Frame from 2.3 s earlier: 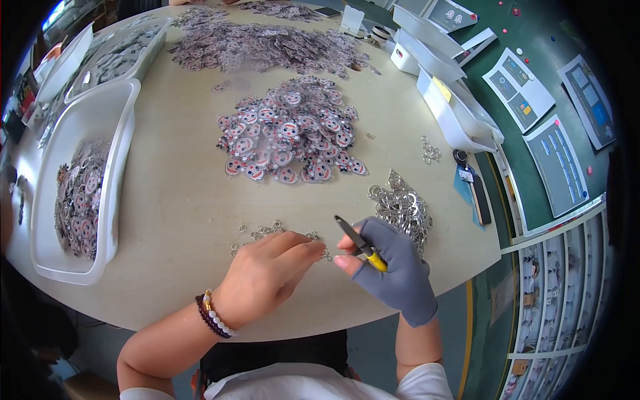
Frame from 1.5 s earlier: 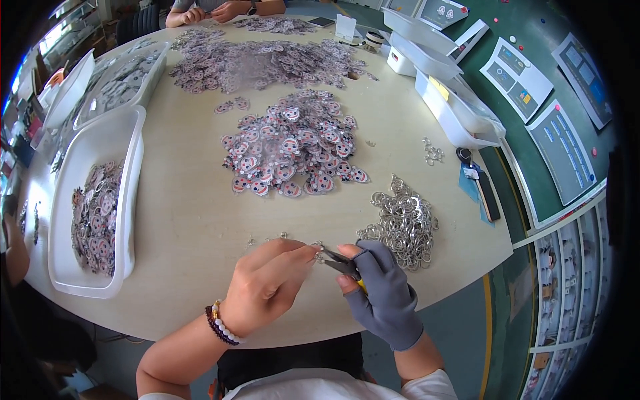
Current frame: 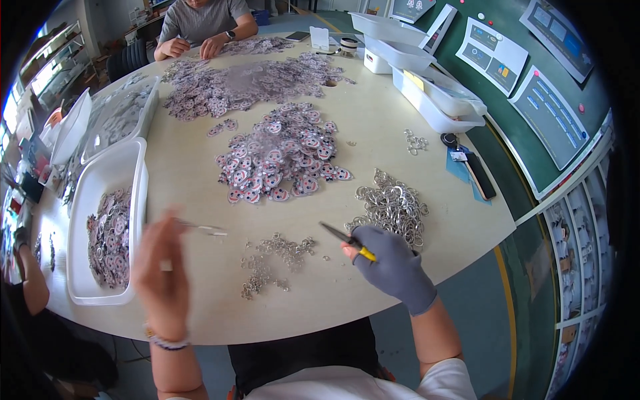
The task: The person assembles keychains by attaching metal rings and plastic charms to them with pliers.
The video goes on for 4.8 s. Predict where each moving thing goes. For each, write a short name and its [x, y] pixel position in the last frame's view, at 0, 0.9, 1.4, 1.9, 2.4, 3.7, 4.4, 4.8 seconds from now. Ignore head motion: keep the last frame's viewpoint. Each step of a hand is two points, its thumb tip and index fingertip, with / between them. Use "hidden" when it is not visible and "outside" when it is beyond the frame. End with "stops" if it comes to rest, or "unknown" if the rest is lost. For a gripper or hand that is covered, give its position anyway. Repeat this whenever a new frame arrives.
yellow-handled pliers: [351, 242] [313, 257] [336, 228] [336, 238] [331, 246] [358, 214] [363, 220] [342, 263]
cartoon plastic charm: hidden [262, 155] [293, 249] [297, 264] [298, 255] [302, 261] hidden hidden
metal key ring with chain: hidden hidden hidden hidden hidden [323, 243] [323, 254] [296, 250]
left hand: [169, 243]/[169, 214] [266, 161]/[256, 157] [291, 261]/[297, 247] [292, 275]/[306, 263] [293, 275]/[302, 262] [302, 271]/[304, 260] [295, 268]/[300, 256] [285, 263]/[291, 248]
right hand: [339, 253]/[343, 240] [320, 260]/[323, 253] [316, 251]/[320, 251] [315, 263]/[318, 260] [305, 261]/[313, 260] [333, 235]/[334, 238] [350, 237]/[342, 234] [347, 282]/[334, 240]

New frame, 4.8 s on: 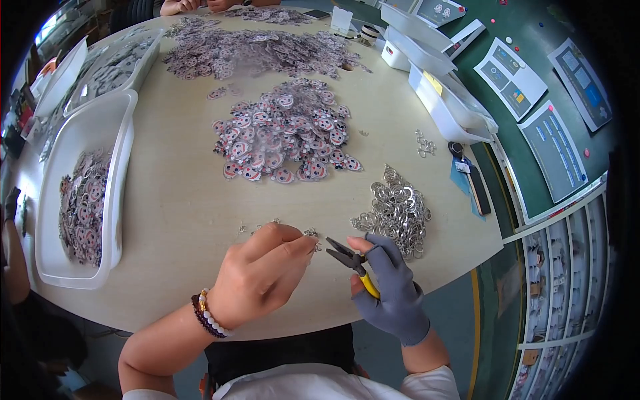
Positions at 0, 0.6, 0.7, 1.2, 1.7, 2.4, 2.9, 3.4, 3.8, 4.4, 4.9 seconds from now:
yellow-handled pliers: [356, 263] [340, 269] [340, 270] [336, 270] [333, 269] [353, 276] [359, 281] [357, 275] [319, 236] [298, 242] [336, 250]
left hand: [299, 257]/[312, 242] [291, 266]/[307, 249] [288, 266]/[305, 251] [299, 266]/[308, 246] [290, 267]/[306, 248] [285, 266]/[311, 242] [290, 266]/[315, 250] [288, 272]/[310, 253] [99, 200]/[97, 156] [268, 181]/[276, 149] [231, 186]/[244, 159]
right hand: [356, 283]/[353, 238] [343, 282]/[343, 247] [341, 282]/[341, 253] [330, 280]/[337, 254] [327, 279]/[336, 258] [346, 294]/[356, 265] [352, 301]/[361, 270] [358, 287]/[371, 265] [324, 249]/[330, 234] [314, 255]/[317, 238] [341, 259]/[344, 246]

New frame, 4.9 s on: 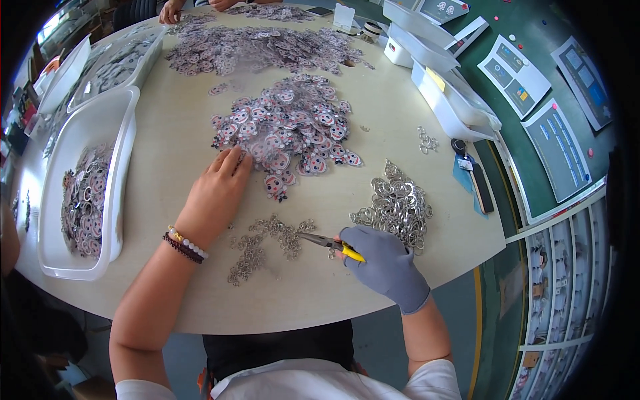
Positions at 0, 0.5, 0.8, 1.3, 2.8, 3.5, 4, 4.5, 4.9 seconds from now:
yellow-handled pliers: [335, 245] [336, 248] [342, 239] [356, 230] [373, 229] [400, 229] [393, 235] [350, 261] [361, 262]
cartoon plastic charm: hidden [239, 169] [241, 163] [291, 209] [284, 225] [325, 263] hidden hidden hidden
metal key ring with chain: hidden hidden hidden hidden hidden [359, 247] [349, 253] [333, 263] [328, 261]
left hand: [231, 180]/[245, 154] [238, 175]/[241, 162] [244, 171]/[242, 159] [292, 221]/[296, 209] [291, 232]/[297, 231] [315, 275]/[322, 264] [312, 274]/[321, 265] [304, 277]/[326, 258] [311, 270]/[324, 255]
right hand: [340, 255]/[343, 241] [342, 257]/[344, 242] [328, 251]/[338, 244] [329, 246]/[336, 242] [379, 240]/[386, 229] [375, 249]/[372, 242] [364, 257]/[360, 246] [335, 270]/[344, 251] [336, 271]/[340, 257]

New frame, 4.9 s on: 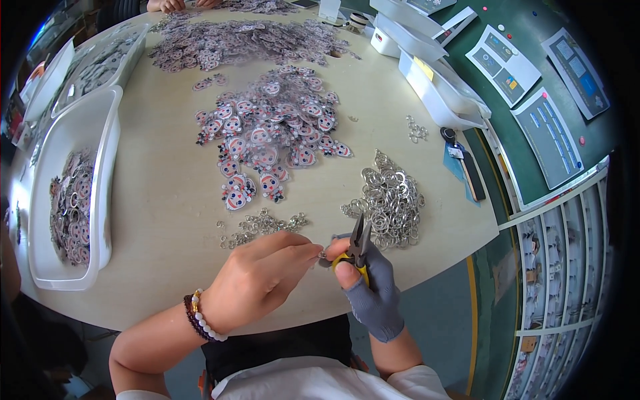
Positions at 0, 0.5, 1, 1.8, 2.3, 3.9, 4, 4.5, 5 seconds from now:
yellow-handled pliers: [356, 255] [351, 268] [342, 266] [327, 242] [324, 242] [372, 221] [372, 220] [389, 246] [386, 251]
metal key ring with chain: [322, 256] hidden hidden [176, 175] hidden hidden hidden hidden hidden
cartoon plastic charm: [235, 199] [235, 199] [235, 199] [235, 199] [235, 194] [291, 237] [291, 240] hidden hidden
metal key ring with chain: hidden hidden hidden hidden hidden [373, 240] [373, 240] [347, 253] [341, 259]
left hand: [305, 266]/[317, 250] [292, 268]/[315, 247] [289, 262]/[307, 241] [130, 200]/[136, 167] [238, 205]/[228, 180] [289, 249]/[298, 239] [292, 254]/[300, 243] [307, 271]/[315, 260] [306, 271]/[313, 261]
right hand: [330, 265]/[334, 251] [339, 279]/[352, 249] [328, 274]/[344, 261] [326, 252]/[335, 240] [321, 254]/[328, 239] [378, 231]/[384, 224] [377, 232]/[383, 224] [362, 261]/[359, 255] [358, 270]/[353, 263]

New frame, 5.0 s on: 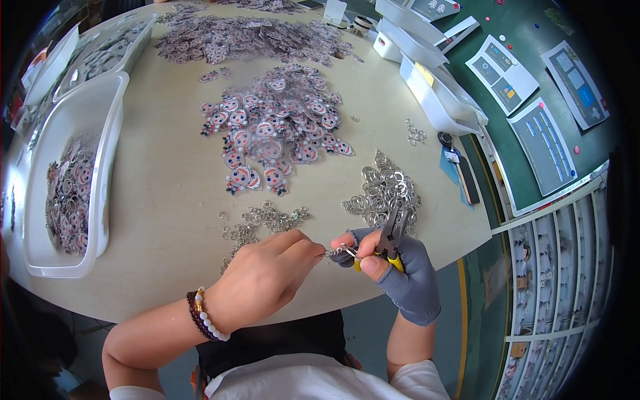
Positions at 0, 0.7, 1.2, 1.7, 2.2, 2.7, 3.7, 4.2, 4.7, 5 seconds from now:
yellow-handled pliers: [388, 244] [368, 253] [364, 260] [345, 263] [332, 254] [265, 234] [354, 230] [347, 256] [358, 251] [357, 246]
metal key ring with chain: [344, 251] [321, 244] [325, 253] hidden hidden hidden hidden hidden hidden hidden
cartoon plastic charm: hidden hidden hidden hidden hidden hidden [238, 169] [317, 260] [322, 265] [321, 265]
left hand: [308, 263]/[316, 253] [301, 267]/[323, 248] [302, 264]/[321, 246] [299, 258]/[315, 241] [282, 243]/[297, 224] [45, 177]/[37, 146] [242, 174]/[237, 170] [315, 253]/[321, 256] [322, 245]/[329, 257] [320, 249]/[327, 256]
right hand: [360, 262]/[356, 255] [344, 262]/[350, 247] [337, 264]/[348, 245] [333, 274]/[348, 248] [321, 259]/[334, 248] [281, 242]/[279, 230] [340, 242]/[339, 238] [332, 254]/[327, 238] [329, 256]/[326, 242] [326, 257]/[329, 245]

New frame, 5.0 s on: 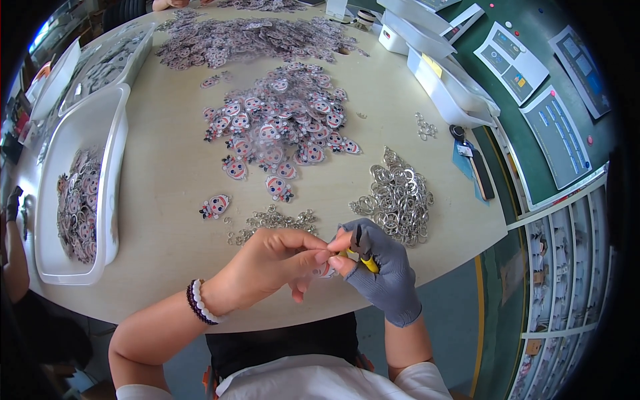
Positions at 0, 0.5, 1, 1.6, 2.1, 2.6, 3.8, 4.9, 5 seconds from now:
yellow-handled pliers: [363, 250] [380, 247] [370, 252] [376, 205] [387, 203] [397, 227] [359, 257] [363, 254] [354, 236]
cartoon plastic charm: [325, 270] [320, 252] [327, 269] [291, 226] [295, 231] [315, 251] [309, 244] [217, 191] hidden
metal key ring with chain: hidden hidden hidden hidden [377, 204] [353, 244] [321, 242] [247, 204] hidden
left hand: [324, 254]/[331, 261] [325, 259]/[327, 226] [316, 274]/[332, 258] [291, 213]/[300, 216] [306, 232]/[309, 231] [319, 261]/[318, 253] [307, 248]/[308, 239] [185, 211]/[186, 182] [78, 194]/[73, 155]
right hand: [331, 262]/[333, 249] [352, 262]/[354, 254] [346, 268]/[347, 262] [370, 215]/[380, 205] [375, 212]/[380, 207] [366, 252]/[361, 243] [358, 274]/[351, 237] [343, 255]/[349, 242] [346, 245]/[351, 234]

